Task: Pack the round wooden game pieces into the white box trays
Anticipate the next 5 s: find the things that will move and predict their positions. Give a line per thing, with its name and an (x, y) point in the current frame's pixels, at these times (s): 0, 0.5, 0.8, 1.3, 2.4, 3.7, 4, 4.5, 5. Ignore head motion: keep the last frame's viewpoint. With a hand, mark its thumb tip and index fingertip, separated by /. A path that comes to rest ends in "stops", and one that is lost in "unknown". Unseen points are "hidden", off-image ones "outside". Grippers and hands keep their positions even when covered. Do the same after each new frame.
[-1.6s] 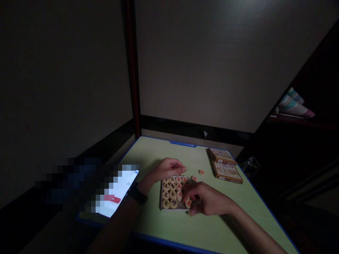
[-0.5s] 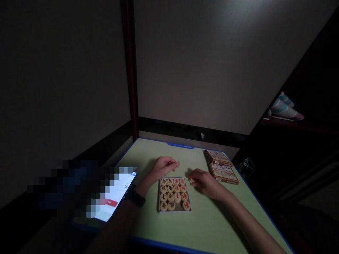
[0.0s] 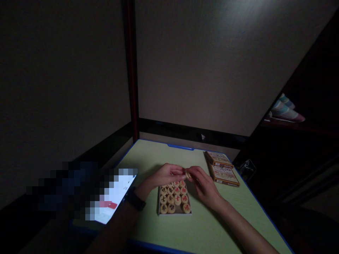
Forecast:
printed orange-edged box lid: (218, 159) (218, 159) (218, 159) (218, 159) (218, 159) (219, 161) (220, 161) (221, 161) (184, 194)
round wooden game piece: (188, 175) (187, 179) (186, 186) (185, 186) (182, 205) (178, 207) (178, 207) hidden hidden
round wooden game piece: (189, 177) (183, 178) (184, 183) (183, 183) hidden hidden hidden hidden hidden
left hand: (187, 181)/(186, 176) (184, 187)/(185, 178) (184, 191)/(185, 185) (186, 190)/(186, 188) (177, 161)/(181, 168) (177, 174)/(177, 171) (173, 194)/(173, 183) (179, 199)/(177, 183) (167, 177)/(170, 176)
right hand: (192, 179)/(185, 172) (189, 185)/(185, 177) (183, 194)/(185, 183) (182, 195)/(183, 182) (179, 214)/(180, 209) (214, 161)/(219, 155) (212, 160)/(214, 157) (211, 161)/(210, 155) (167, 197)/(175, 192)

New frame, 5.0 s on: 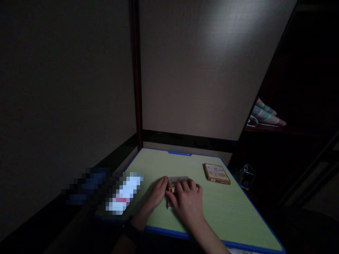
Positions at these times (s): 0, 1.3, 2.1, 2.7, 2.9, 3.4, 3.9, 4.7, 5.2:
printed orange-edged box lid: (181, 186) (179, 194) (181, 192) (217, 170) (215, 170) (205, 169) (183, 169) stops
printed orange-edged box lid: (217, 174) (217, 174) (217, 174) (217, 174) (217, 174) (206, 175) (184, 177) stops
left hand: (168, 177)/(171, 178) (175, 207)/(173, 180) (174, 213)/(177, 181) (195, 198)/(193, 180) (207, 179)/(204, 170) (199, 171)/(198, 165) (176, 174)/(177, 166) (176, 179)/(176, 172) (174, 178)/(175, 172)
right hand: (168, 192)/(175, 189) (188, 211)/(184, 183) (184, 192)/(183, 189) (220, 168)/(223, 169) (222, 169)/(224, 170) (209, 166)/(212, 164) (182, 183)/(189, 163) (188, 178)/(187, 168) (190, 179)/(189, 172)

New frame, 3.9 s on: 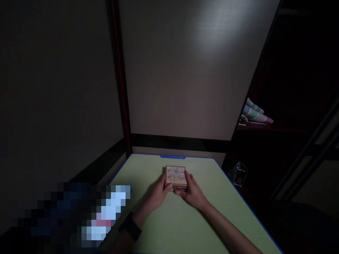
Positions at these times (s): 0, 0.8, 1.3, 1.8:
right hand: (175, 193)/(182, 169) (181, 186)/(180, 175) stops

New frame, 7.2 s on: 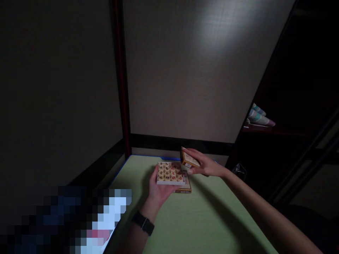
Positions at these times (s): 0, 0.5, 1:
white box tray: (171, 175) (164, 173) (158, 171)
printed orange-edged box lid: (191, 159) (215, 187) (219, 186)
bunch of round wooden game pieces: (171, 172) (164, 171) (158, 169)
left hand: (161, 165)/(173, 163) (155, 166)/(164, 162) (147, 165)/(160, 160)
right hand: (188, 175)/(182, 150) (216, 210)/(205, 180) (177, 198)/(170, 172)

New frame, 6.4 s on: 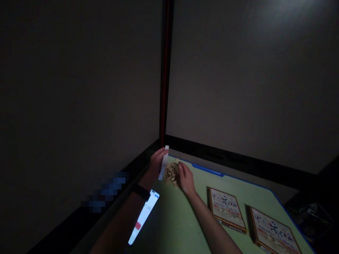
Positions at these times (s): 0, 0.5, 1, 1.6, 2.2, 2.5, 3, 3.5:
white box tray: (164, 163) (205, 187) (215, 180) stops
printed orange-edged box lid: (226, 209) (226, 209) (228, 210) (227, 215) (224, 215) (220, 214) stops
left hand: (167, 151)/(167, 150) (189, 169)/(194, 167) (229, 233)/(231, 215) (225, 235)/(232, 223) (207, 198)/(209, 201) (204, 194)/(205, 194) (182, 181)/(180, 172) unknown
right hand: (179, 165)/(176, 163) (213, 181)/(212, 176) (223, 178)/(223, 185) (258, 229)/(253, 213) (221, 240)/(210, 192) (217, 237)/(210, 194) (213, 236)/(210, 197) (212, 236)/(210, 197)

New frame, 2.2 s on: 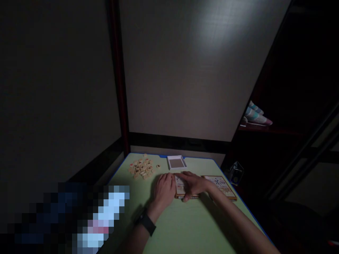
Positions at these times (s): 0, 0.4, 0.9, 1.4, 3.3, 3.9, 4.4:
white box tray: hidden hidden hidden hidden hidden (173, 180) (171, 173)
printed orange-edged box lid: (185, 186) (182, 186) (182, 186) (182, 186) (182, 181) (178, 167) (208, 189)
bunch of round wooden game pieces: hidden hidden hidden hidden hidden (168, 177) (171, 171)
left hand: (172, 178)/(174, 180) (170, 176)/(171, 176) (151, 173)/(148, 165) unknown
right hand: (185, 205)/(175, 174) (182, 205)/(175, 175) (179, 205)/(176, 178) (178, 206)/(175, 178) (177, 194)/(176, 169) (176, 185)/(173, 155) (212, 213)/(198, 180)

